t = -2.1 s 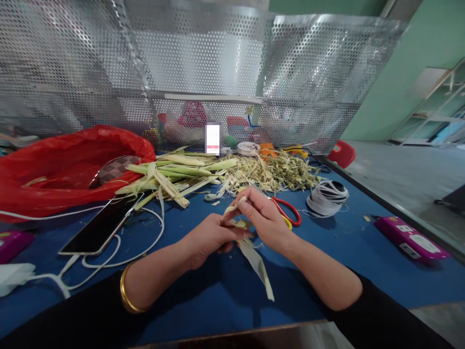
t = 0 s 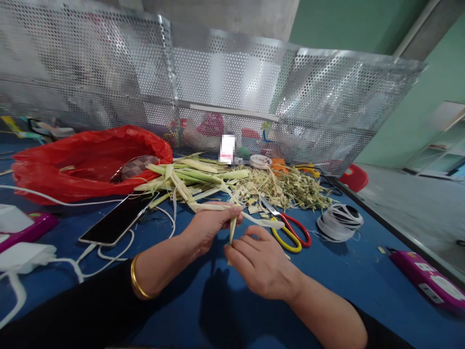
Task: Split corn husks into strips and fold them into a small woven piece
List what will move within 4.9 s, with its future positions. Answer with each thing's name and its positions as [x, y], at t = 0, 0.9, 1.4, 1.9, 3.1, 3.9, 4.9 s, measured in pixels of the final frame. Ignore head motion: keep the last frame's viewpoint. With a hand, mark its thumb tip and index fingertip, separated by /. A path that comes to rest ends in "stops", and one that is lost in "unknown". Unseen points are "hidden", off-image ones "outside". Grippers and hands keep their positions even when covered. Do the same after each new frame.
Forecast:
woven corn husk strips: [235, 207] [239, 212] [241, 210] [247, 225] [254, 243] [252, 229] [241, 211]
left hand: [247, 208]/[242, 212] [253, 213]/[242, 223] [247, 208]/[239, 221] [256, 222]/[252, 235] [260, 237]/[266, 258] [259, 228]/[258, 241] [245, 215]/[249, 215]
right hand: [233, 254]/[228, 252] [249, 219]/[249, 228] [252, 217]/[251, 226] [250, 213]/[253, 225] [246, 220]/[253, 227] [263, 203]/[262, 212] [258, 228]/[248, 222]

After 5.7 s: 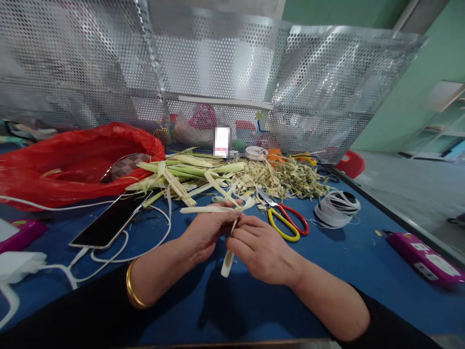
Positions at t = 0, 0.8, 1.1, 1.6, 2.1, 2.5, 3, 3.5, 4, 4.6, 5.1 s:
woven corn husk strips: [238, 209] [236, 209] [236, 206] [233, 208] [237, 208] [236, 209] [241, 214] [244, 218] [250, 232] [250, 233] [235, 206]
left hand: [242, 213]/[241, 205] [248, 214]/[240, 215] [246, 210]/[237, 214] [243, 206]/[233, 219] [244, 205]/[237, 215] [246, 209]/[237, 217] [248, 209]/[246, 223] [250, 215]/[250, 225] [258, 240]/[254, 251] [260, 246]/[249, 258] [237, 197]/[243, 207]
right hand: [232, 246]/[231, 252] [251, 208]/[252, 219] [253, 206]/[255, 217] [253, 211]/[257, 224] [240, 216]/[249, 227] [241, 222]/[248, 239] [248, 203]/[248, 215] [251, 200]/[256, 218] [240, 217]/[246, 222] [243, 211]/[246, 219] [240, 214]/[247, 220]

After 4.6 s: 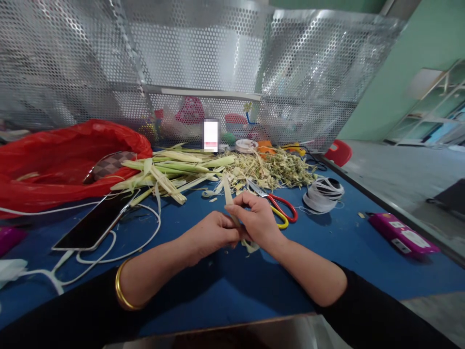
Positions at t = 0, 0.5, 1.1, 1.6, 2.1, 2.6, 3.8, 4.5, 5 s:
woven corn husk strips: [238, 224] [223, 199] [223, 196] [225, 200] [225, 200] [223, 200] [234, 212] [230, 204] [235, 209]
left hand: [248, 235]/[238, 247] [224, 190]/[231, 199] [227, 193]/[230, 198] [232, 201]/[229, 196] [231, 200]/[225, 195] [230, 197]/[228, 200] [239, 219]/[236, 236] [232, 197]/[237, 211] [240, 207]/[240, 214]
right hand: [231, 203]/[234, 211] [228, 207]/[235, 212] [237, 200]/[235, 201] [223, 218]/[229, 231] [226, 217]/[231, 230] [230, 208]/[236, 218] [236, 205]/[236, 214] [255, 182]/[249, 192] [236, 197]/[240, 206]

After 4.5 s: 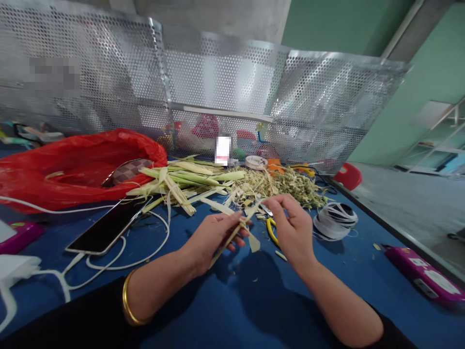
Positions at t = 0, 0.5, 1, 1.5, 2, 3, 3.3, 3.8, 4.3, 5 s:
woven corn husk strips: [243, 221] [246, 226] [239, 216] [249, 221] [247, 227] [240, 227] [248, 241] [237, 223] [234, 225] [241, 230]
left hand: [245, 214]/[249, 228] [252, 224]/[250, 232] [246, 217]/[243, 214] [243, 223]/[244, 217] [251, 230]/[249, 233] [248, 222]/[246, 237] [256, 246]/[248, 262] [241, 225]/[241, 231] [246, 220]/[242, 227] [247, 223]/[248, 222]
right hand: [269, 201]/[262, 210] [249, 214]/[252, 224] [244, 219]/[242, 214] [249, 214]/[248, 219] [246, 215]/[247, 224] [248, 218]/[247, 227] [242, 223]/[246, 232] [247, 232]/[242, 237] [244, 234]/[234, 233] [239, 236]/[235, 240]

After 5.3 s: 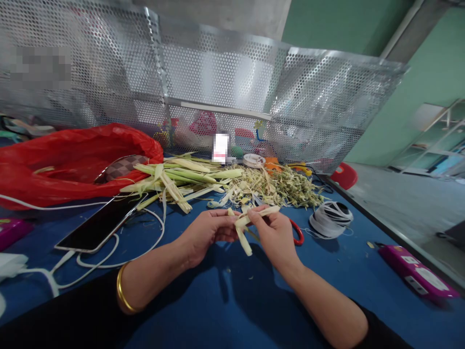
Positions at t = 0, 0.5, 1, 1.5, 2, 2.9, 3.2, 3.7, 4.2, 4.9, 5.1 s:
woven corn husk strips: [240, 221] [239, 220] [228, 210] [241, 221] [241, 219] [232, 213] [233, 212] [235, 214] [239, 220] stops
left hand: [241, 220]/[245, 218] [246, 219]/[245, 219] [232, 207]/[229, 207] [245, 227]/[242, 227] [250, 231]/[245, 224] [234, 211]/[228, 212] [234, 212]/[229, 212] [239, 219]/[234, 220] [243, 223]/[239, 225] [243, 223]/[240, 221] [241, 223]/[240, 221]
right hand: [248, 210]/[247, 218] [245, 209]/[245, 215] [239, 223]/[235, 216] [248, 214]/[252, 225] [247, 213]/[253, 225] [260, 213]/[247, 213] [264, 214]/[248, 202] [259, 203]/[251, 206] [256, 205]/[245, 200] [247, 221]/[248, 233] [247, 221]/[247, 233]

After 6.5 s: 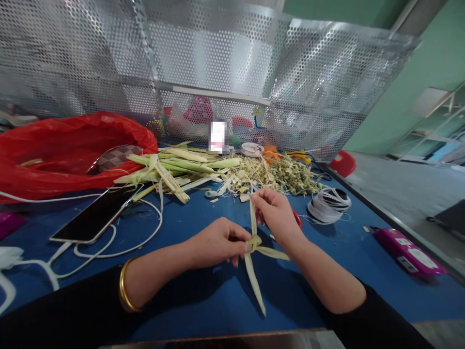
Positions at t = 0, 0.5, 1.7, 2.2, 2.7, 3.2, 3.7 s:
woven corn husk strips: [254, 243] [248, 236] [227, 206] stops
left hand: [254, 247]/[254, 256] [257, 241]/[249, 248] [241, 207]/[236, 215] [243, 211]/[238, 214] [240, 207]/[235, 205] [236, 200]/[232, 203] [241, 210]/[233, 211]
right hand: [250, 194]/[255, 204] [255, 189]/[256, 198] [234, 222]/[229, 217] [229, 229]/[227, 234] [221, 259]/[223, 261] [240, 208]/[240, 199] [239, 214]/[238, 218]

